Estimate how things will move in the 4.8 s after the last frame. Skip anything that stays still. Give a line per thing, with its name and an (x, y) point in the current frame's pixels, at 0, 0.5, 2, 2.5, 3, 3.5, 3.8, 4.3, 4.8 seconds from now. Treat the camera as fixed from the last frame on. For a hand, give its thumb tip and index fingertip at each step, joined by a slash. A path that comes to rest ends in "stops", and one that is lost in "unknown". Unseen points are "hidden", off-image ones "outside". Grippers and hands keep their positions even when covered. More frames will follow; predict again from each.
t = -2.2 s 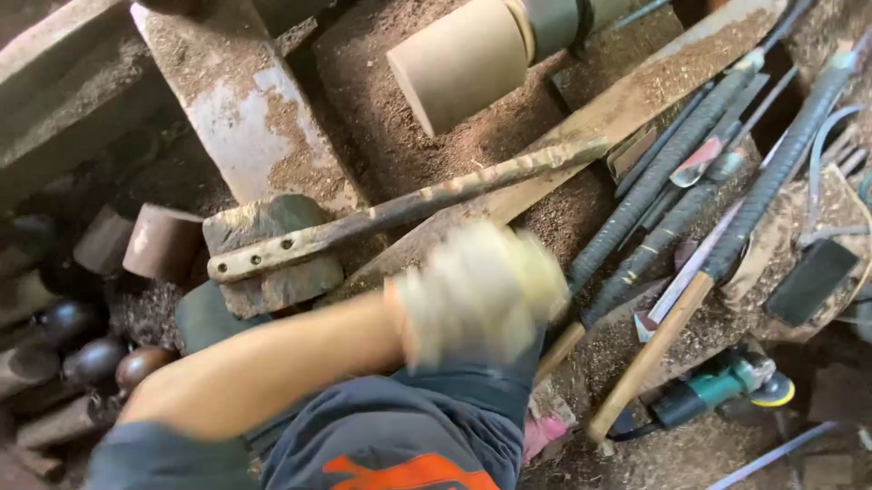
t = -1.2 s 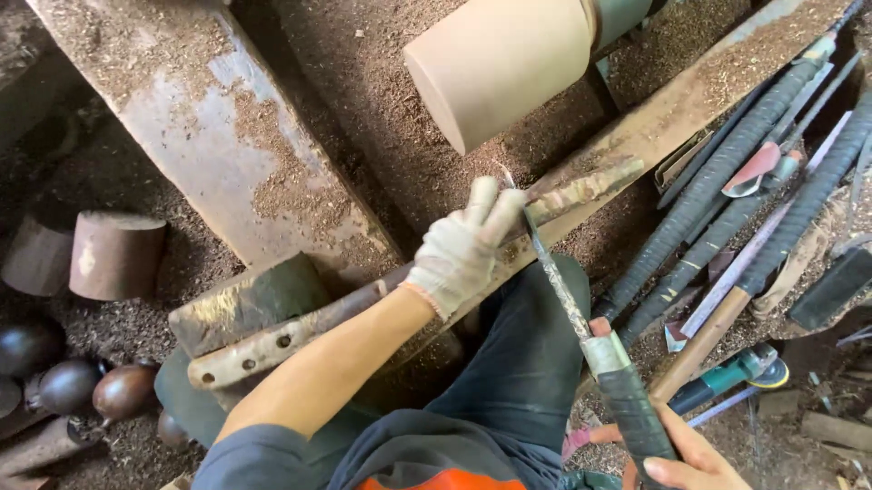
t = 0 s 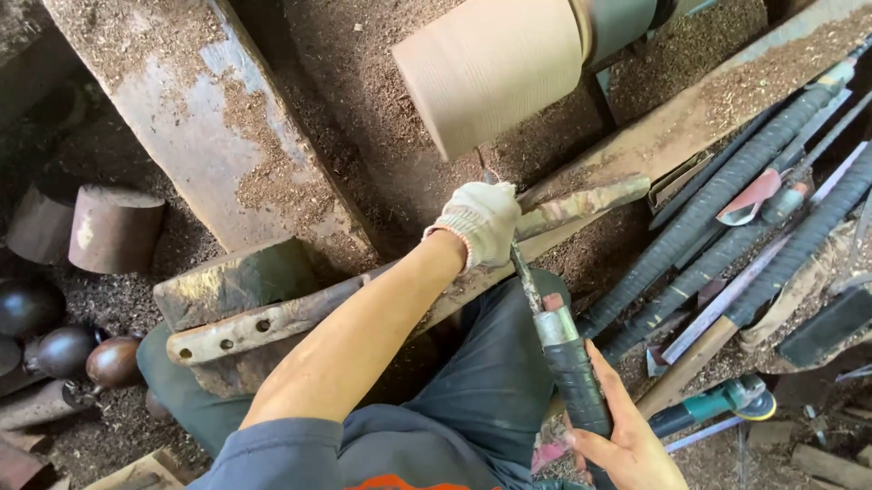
long turning chisel with black-wrapped handle and narrow blade: (583, 397) (614, 381) (557, 430) (564, 423) (610, 401) (639, 382) (645, 362) (638, 432) (631, 395)
wooden tool-rest bar with three holes: (416, 265) (417, 264) (414, 280) (415, 275) (415, 281) (416, 280) (404, 272) (402, 271) (387, 276)
left hand: (495, 242)/(490, 223) (493, 241)/(489, 226) (489, 260)/(486, 241) (485, 257)/(480, 239) (489, 257)/(485, 244) (491, 259)/(486, 243) (490, 257)/(479, 232) (470, 126)/(422, 12) (490, 249)/(499, 200)
right hand: (565, 434)/(583, 340) (603, 425)/(601, 324) (535, 456)/(566, 364) (544, 452)/(568, 356) (594, 438)/(597, 340) (631, 421)/(614, 321) (632, 395)/(612, 300) (637, 472)/(639, 381) (623, 447)/(611, 331)

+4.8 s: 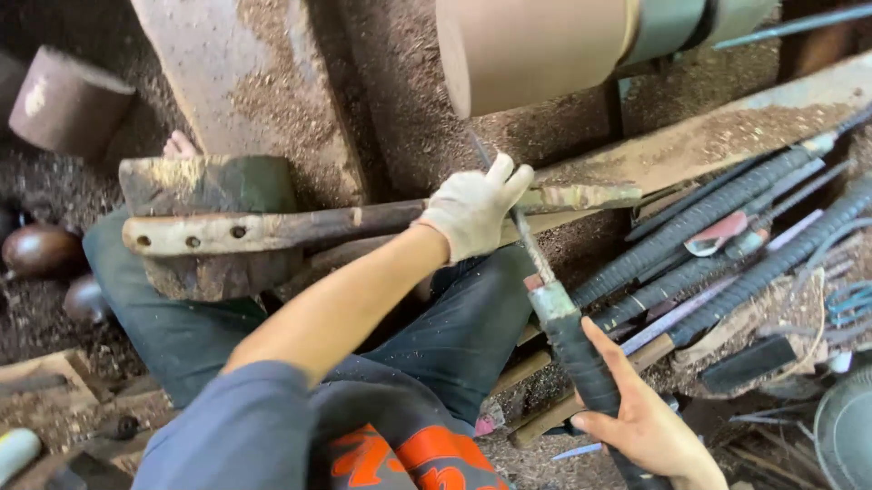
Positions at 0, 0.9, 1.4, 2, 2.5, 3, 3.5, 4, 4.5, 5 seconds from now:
long turning chisel with black-wrapped handle and narrow blade: (594, 378) (585, 389) (532, 410) (511, 410) (582, 394) (603, 384) (569, 397) (514, 414) (504, 428) (599, 394)
left hand: (494, 217)/(515, 171) (509, 219)/(507, 200) (502, 226)/(508, 207) (497, 223)/(505, 207) (507, 215)/(504, 198) (511, 221)/(502, 199) (510, 225)/(510, 203) (501, 229)/(509, 209) (502, 228)/(547, 193) (534, 206)/(555, 179)
right hand: (574, 426)/(584, 321) (569, 433)/(580, 335) (506, 441)/(541, 354) (485, 443)/(527, 359) (567, 432)/(580, 340) (595, 430)/(599, 338) (550, 436)/(569, 343) (486, 446)/(523, 364) (473, 454)/(521, 377) (575, 427)/(588, 342)

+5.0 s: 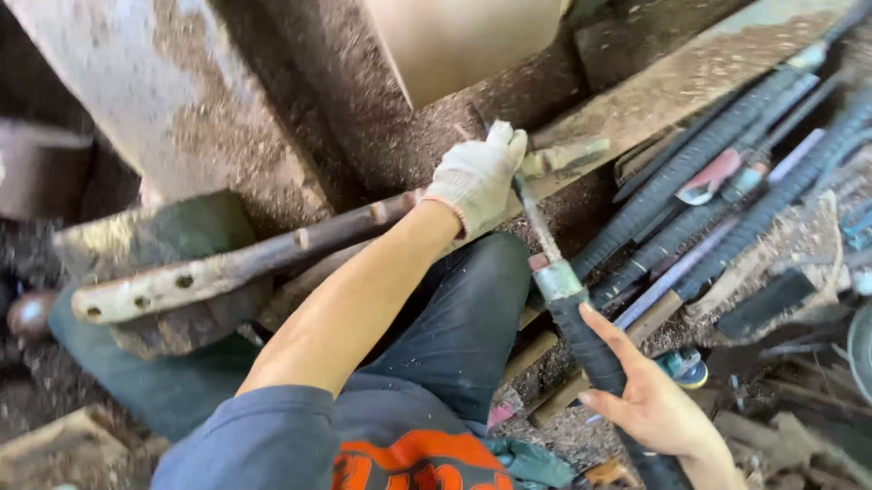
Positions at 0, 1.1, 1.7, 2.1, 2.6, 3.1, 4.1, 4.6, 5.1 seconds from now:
long turning chisel with black-wrapped handle and narrow blade: (602, 365) (584, 375) (575, 375) (621, 349) (608, 360) (554, 384) (619, 330) (632, 311) (594, 331)
wooden tool-rest bar with three holes: (352, 225) (357, 230) (351, 232) (349, 226) (356, 230) (354, 236) (340, 224) (338, 217) (367, 215)
left hand: (506, 180)/(523, 147) (507, 191)/(514, 152) (504, 191)/(512, 167) (509, 187)/(504, 167) (513, 191)/(510, 171) (499, 202)/(508, 173) (508, 188)/(496, 164) (506, 185)/(497, 169) (514, 187)/(512, 160)
right hand: (584, 402)/(585, 312) (565, 411)/(570, 330) (557, 408)/(563, 327) (618, 391)/(609, 314) (597, 399)/(592, 319) (536, 413)/(548, 335) (613, 372)/(599, 294) (642, 357)/(622, 283) (592, 372)/(594, 302)

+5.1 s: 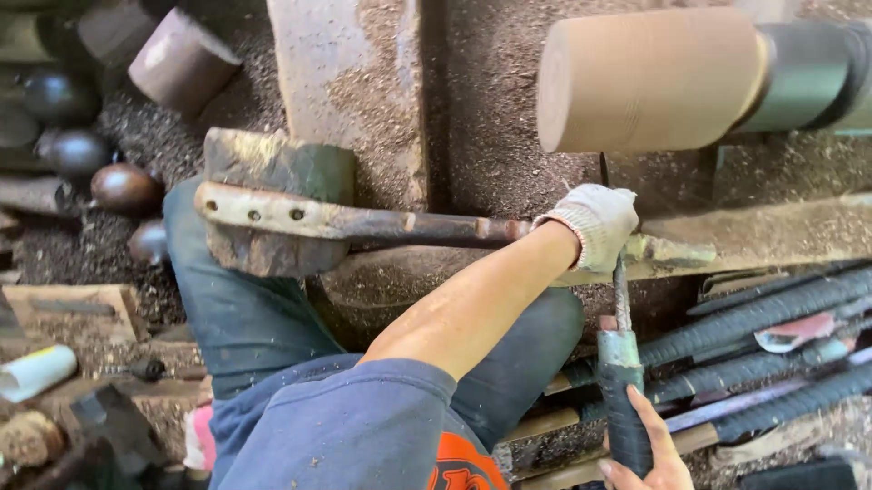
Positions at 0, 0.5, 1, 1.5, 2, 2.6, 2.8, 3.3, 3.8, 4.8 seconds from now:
long turning chisel with black-wrapped handle and narrow blade: (628, 429) (563, 437) (585, 440) (652, 456) (620, 456) (571, 448) (594, 455) (673, 451) (656, 457) (596, 434)
wooden tool-rest bar with three holes: (452, 230) (439, 236) (444, 231) (453, 229) (460, 235) (463, 241) (465, 235) (451, 222) (459, 233) (472, 226)
left hand: (602, 258)/(609, 233) (582, 267)/(600, 244) (600, 254)/(615, 237) (610, 257)/(613, 241) (613, 260)/(620, 239) (605, 260)/(622, 242) (610, 261)/(621, 241) (606, 250)/(604, 239) (606, 255)/(611, 240) (622, 248)/(637, 236)
right hand: (605, 468)/(632, 399) (527, 456)/(571, 390) (550, 462)/(591, 397) outside/(635, 406) (585, 483)/(615, 407) (533, 469)/(579, 404) (557, 475)/(599, 408) outside/(662, 413) outside/(638, 409) (555, 455)/(595, 389)

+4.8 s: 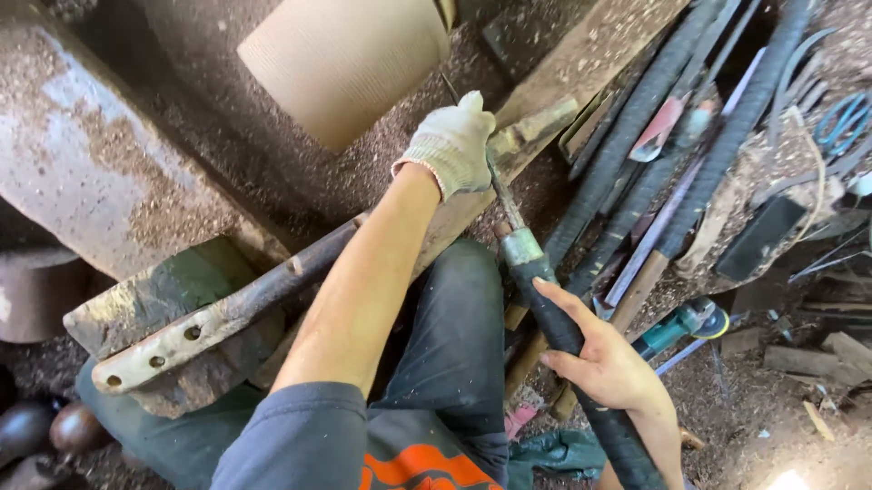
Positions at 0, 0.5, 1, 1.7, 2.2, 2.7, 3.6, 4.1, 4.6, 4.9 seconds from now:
long turning chisel with black-wrapped handle and narrow blade: (561, 324) (586, 313) (562, 321) (534, 359) (547, 358) (567, 363) (772, 312) (632, 203) stops
wooden tool-rest bar with three holes: (341, 240) (335, 233) (340, 237) (356, 216) (356, 216) (356, 216) (327, 218) (321, 215) (314, 216) (319, 221)
metal ruler: (668, 207) (668, 207) (668, 207) (668, 207) (668, 207) (668, 207) (668, 207) (670, 168) (671, 141) (687, 182)
left hand: (474, 164)/(478, 145) (474, 164)/(473, 145) (472, 166)/(475, 146) (409, 69)/outside (367, 125)/outside (367, 214)/(306, 160) (342, 244)/(311, 207) (334, 245)/(302, 201) (339, 237)/(306, 197) (348, 248)/(315, 196)
right hand: (547, 365)/(541, 289) (581, 355)/(558, 276) (552, 364)/(543, 286) (526, 398)/(526, 319) (539, 401)/(541, 319) (558, 410)/(562, 323) (785, 231)/(780, 176) (613, 194)/(650, 164) (609, 259)/(640, 232) (620, 296)/(615, 282)

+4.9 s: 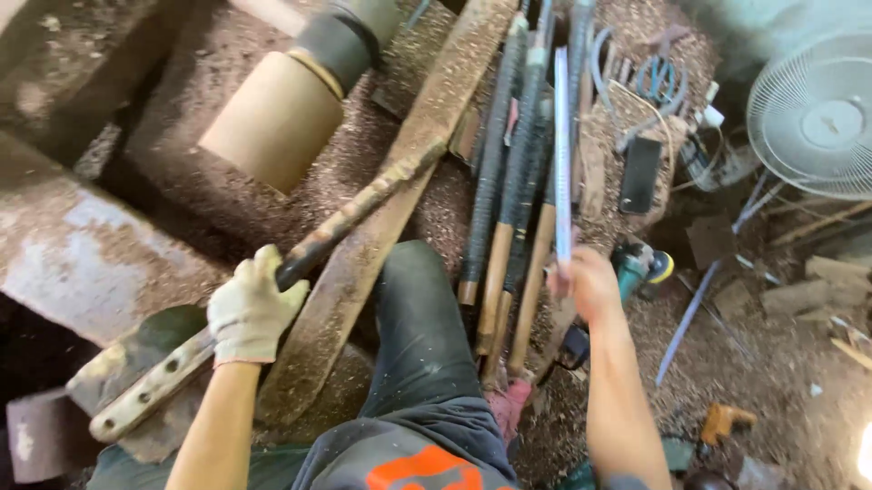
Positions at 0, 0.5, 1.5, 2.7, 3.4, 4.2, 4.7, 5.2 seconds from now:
wooden tool-rest bar with three holes: (283, 276) (260, 280) (260, 280) (260, 280) (260, 280) (260, 280) (260, 280) (261, 302)
metal ruler: (563, 161) (287, 294) (250, 233) (270, 238) (460, 115) (586, 140) stops
thick turning chisel with black-wrapped handle: (490, 163) (490, 163) (490, 163) (490, 163) (490, 163) (490, 163) (490, 163) (503, 132)
left hand: (305, 286)/(270, 254) (273, 277)/(270, 285) (229, 217)/(231, 218) (223, 215)/(227, 215) (249, 244)/(204, 232) (384, 353)/(386, 346) (361, 369)/(363, 363) (233, 329)/(235, 280)
right hand: (561, 269)/(554, 260) (433, 231)/(428, 237) (313, 120)/(318, 98) (317, 121)/(318, 98) (558, 207)/(561, 198) (561, 276)/(576, 269) (445, 236)/(448, 197) (500, 194)/(499, 190)

